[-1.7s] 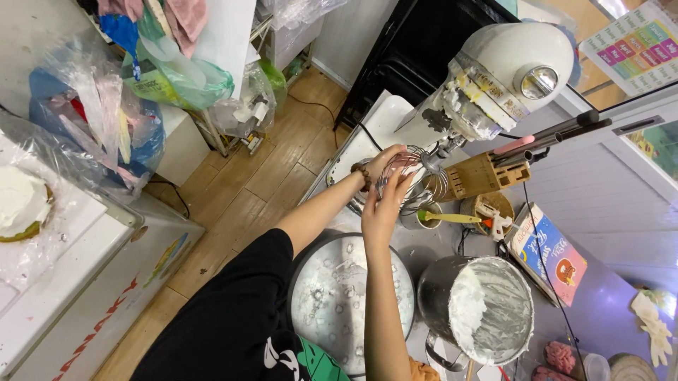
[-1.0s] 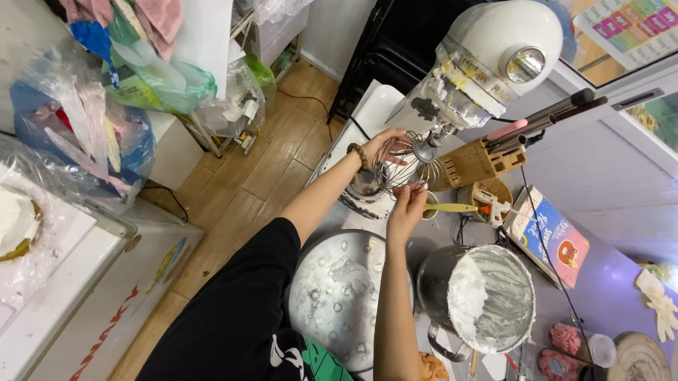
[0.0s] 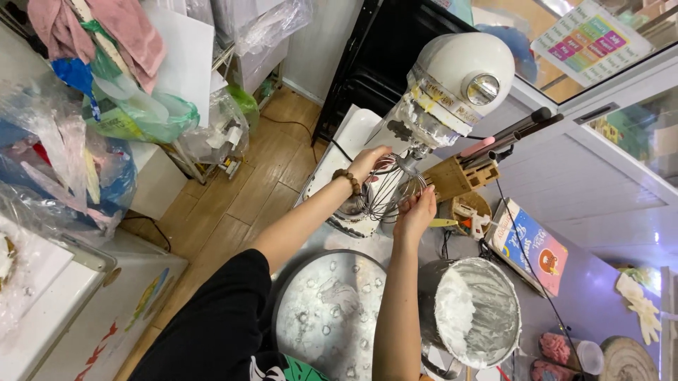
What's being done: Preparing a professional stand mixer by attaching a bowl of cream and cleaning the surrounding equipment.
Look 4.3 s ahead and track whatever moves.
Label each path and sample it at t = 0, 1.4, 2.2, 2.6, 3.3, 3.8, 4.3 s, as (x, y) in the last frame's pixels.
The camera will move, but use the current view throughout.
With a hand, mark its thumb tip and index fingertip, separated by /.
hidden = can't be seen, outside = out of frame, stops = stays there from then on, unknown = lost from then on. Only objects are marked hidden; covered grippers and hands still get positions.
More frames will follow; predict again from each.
steel mixing bowl of cream: (470, 310) (466, 299) (503, 316) (443, 299) (335, 254) (379, 194) (384, 173)
round metal cake turntable: (337, 315) (367, 341) outside outside (378, 351) stops
left hand: (389, 149)/(393, 155) (364, 286)/(359, 260) (366, 337)/(351, 285) (340, 307)/(337, 279) (277, 251)/(297, 264) (324, 202)/(323, 200) (333, 169)/(334, 168)
right hand: (433, 187)/(422, 198) (478, 378)/(464, 365) outside outside (385, 288)/(363, 299) (400, 240)/(394, 249) (370, 222)/(370, 223)

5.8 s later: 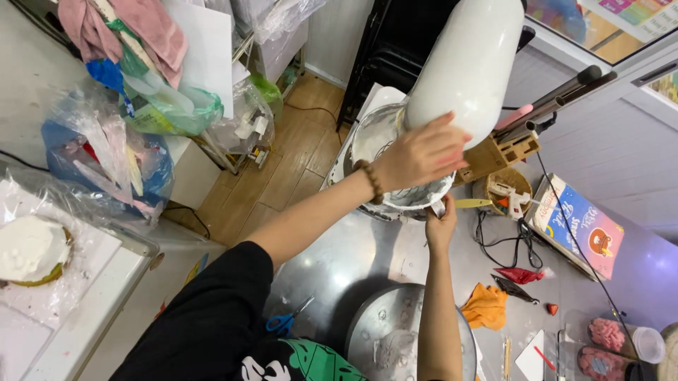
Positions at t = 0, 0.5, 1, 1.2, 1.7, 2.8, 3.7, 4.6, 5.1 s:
steel mixing bowl of cream: (392, 164) (394, 156) (387, 167) (389, 165) (421, 129) stops
white stand mixer head: (464, 72) (413, 59) stops
left hand: (465, 167)/(459, 156) (334, 143)/(336, 133) (331, 161)/(331, 150) (332, 165)/(330, 150) (391, 133)/(371, 79) (419, 136)/(450, 82) (442, 126)/(438, 73) (433, 127)/(436, 75) (430, 126)/(432, 77)
right hand: (426, 204)/(436, 191) (416, 216)/(421, 212) (393, 218)/(394, 206) (397, 213)/(400, 202) (462, 185)/(455, 178) (449, 98)/(443, 95) (417, 94)/(414, 90) (411, 77)/(406, 66) (419, 88)/(410, 77)

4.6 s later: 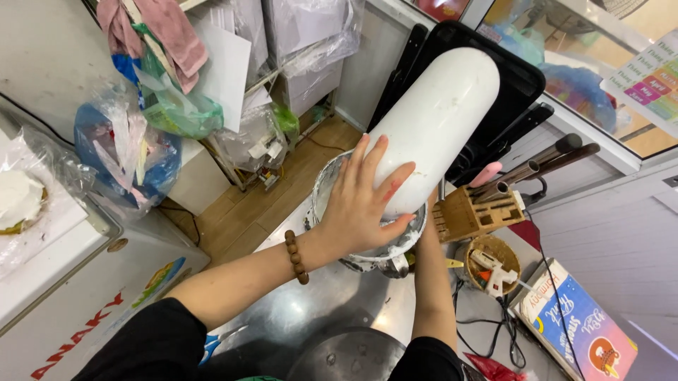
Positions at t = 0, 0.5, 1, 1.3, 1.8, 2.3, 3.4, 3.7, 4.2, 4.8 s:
round metal cake turntable: (350, 360) (350, 360) (350, 360) (350, 360) (350, 360) (350, 360) (350, 360) (350, 360) (350, 360) (350, 344)
left hand: (410, 216)/(414, 165) (405, 214)/(409, 166) (401, 211)/(404, 164) (400, 208)/(404, 161) (396, 207)/(399, 161) (397, 208)/(400, 162) (400, 211)/(403, 164) (405, 216)/(411, 170) (415, 231)/(411, 183) (316, 333)/(308, 274)
right hand: (424, 149)/(422, 137) (426, 162)/(421, 149) (445, 176)/(442, 164) (418, 166)/(416, 154) (422, 189)/(416, 176) (427, 224)/(418, 211) (422, 163)/(412, 160) (438, 198)/(425, 196) outside outside

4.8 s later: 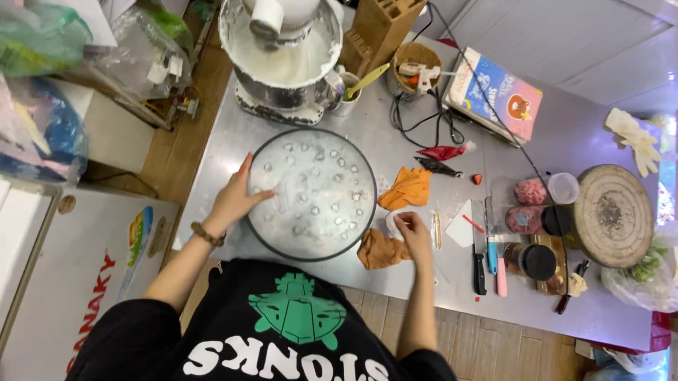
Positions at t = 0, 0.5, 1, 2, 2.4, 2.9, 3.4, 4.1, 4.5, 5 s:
orange cleaning cloth: (381, 250) (398, 238) (344, 289) (98, 331) (133, 275) (313, 179) (301, 203) (330, 192) (344, 202) (326, 176)
left hand: (277, 197)/(246, 153) (309, 225)/(301, 196) (344, 285)/(351, 256) (52, 358)/(93, 354) (7, 276)/(22, 249) (185, 140)/(167, 128) (238, 201)/(232, 199) (293, 167)/(287, 161) (312, 177)/(317, 173) (249, 174)/(238, 161)
right hand: (396, 222)/(396, 219) (399, 252)/(407, 243) (387, 306)/(367, 252) (179, 355)/(177, 283) (279, 290)/(290, 279) (409, 212)/(419, 224) (366, 247)/(370, 250) (362, 196)/(368, 197) (377, 215)/(370, 190) (295, 185)/(316, 155)

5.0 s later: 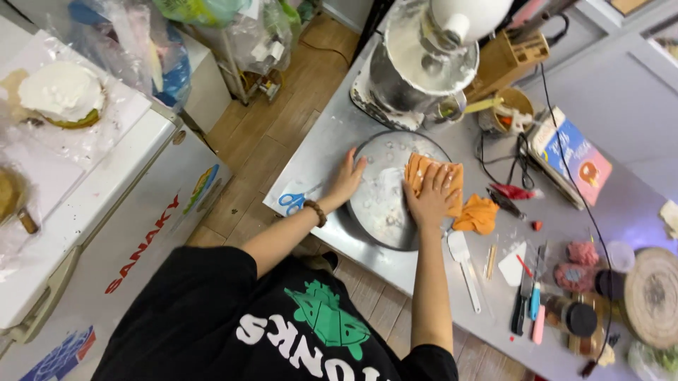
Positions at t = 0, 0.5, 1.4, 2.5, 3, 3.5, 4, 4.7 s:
orange cleaning cloth: (434, 184) (378, 184) (397, 237) (415, 231) (423, 249) (454, 266) (488, 250) (430, 233)
left hand: (365, 161)/(354, 148) (343, 166)/(342, 150) (397, 229)/(413, 216) (408, 258)/(429, 237) (455, 259)/(474, 233) (428, 252)/(453, 242) (463, 261)/(474, 256) (390, 205)/(391, 177)
right hand: (405, 183)/(434, 163) (358, 196)/(362, 176) (414, 241)/(435, 226) (435, 253)/(435, 229) (454, 264)/(449, 244) (477, 257)/(465, 242) (511, 258)/(505, 233) (431, 244)/(434, 230)

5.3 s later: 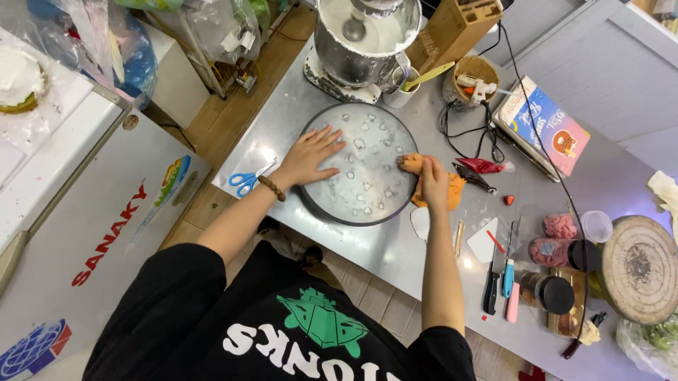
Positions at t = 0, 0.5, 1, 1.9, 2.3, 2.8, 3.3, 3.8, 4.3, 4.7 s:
round metal cake turntable: (357, 164) (354, 159) (353, 162) (340, 154) stops
orange cleaning cloth: (414, 164) (392, 249) (340, 221) (240, 166) (246, 189) (247, 99) (276, 123) (356, 252) (420, 243) (419, 198)
blue-handled scissors: (247, 182) (247, 182) (247, 182) (157, 174) (96, 163) (117, 191) (148, 174) (232, 159) (351, 197) hidden
left hand: (338, 173)/(342, 144) (351, 202)/(340, 168) (325, 205)/(322, 186) (169, 178)/(161, 177) (109, 165)/(98, 170) (125, 193)/(114, 197) (158, 181)/(149, 182) (238, 172)/(242, 165) (354, 207)/(352, 198) (383, 226)/(390, 212)
right hand: (433, 162)/(426, 163) (405, 244)/(397, 238) (334, 220)/(331, 215) (237, 165)/(239, 164) (246, 189)/(250, 193) (251, 98)/(255, 101) (278, 122)/(278, 128) (360, 254)/(359, 257) (433, 245)/(429, 237) (447, 207)/(434, 190)

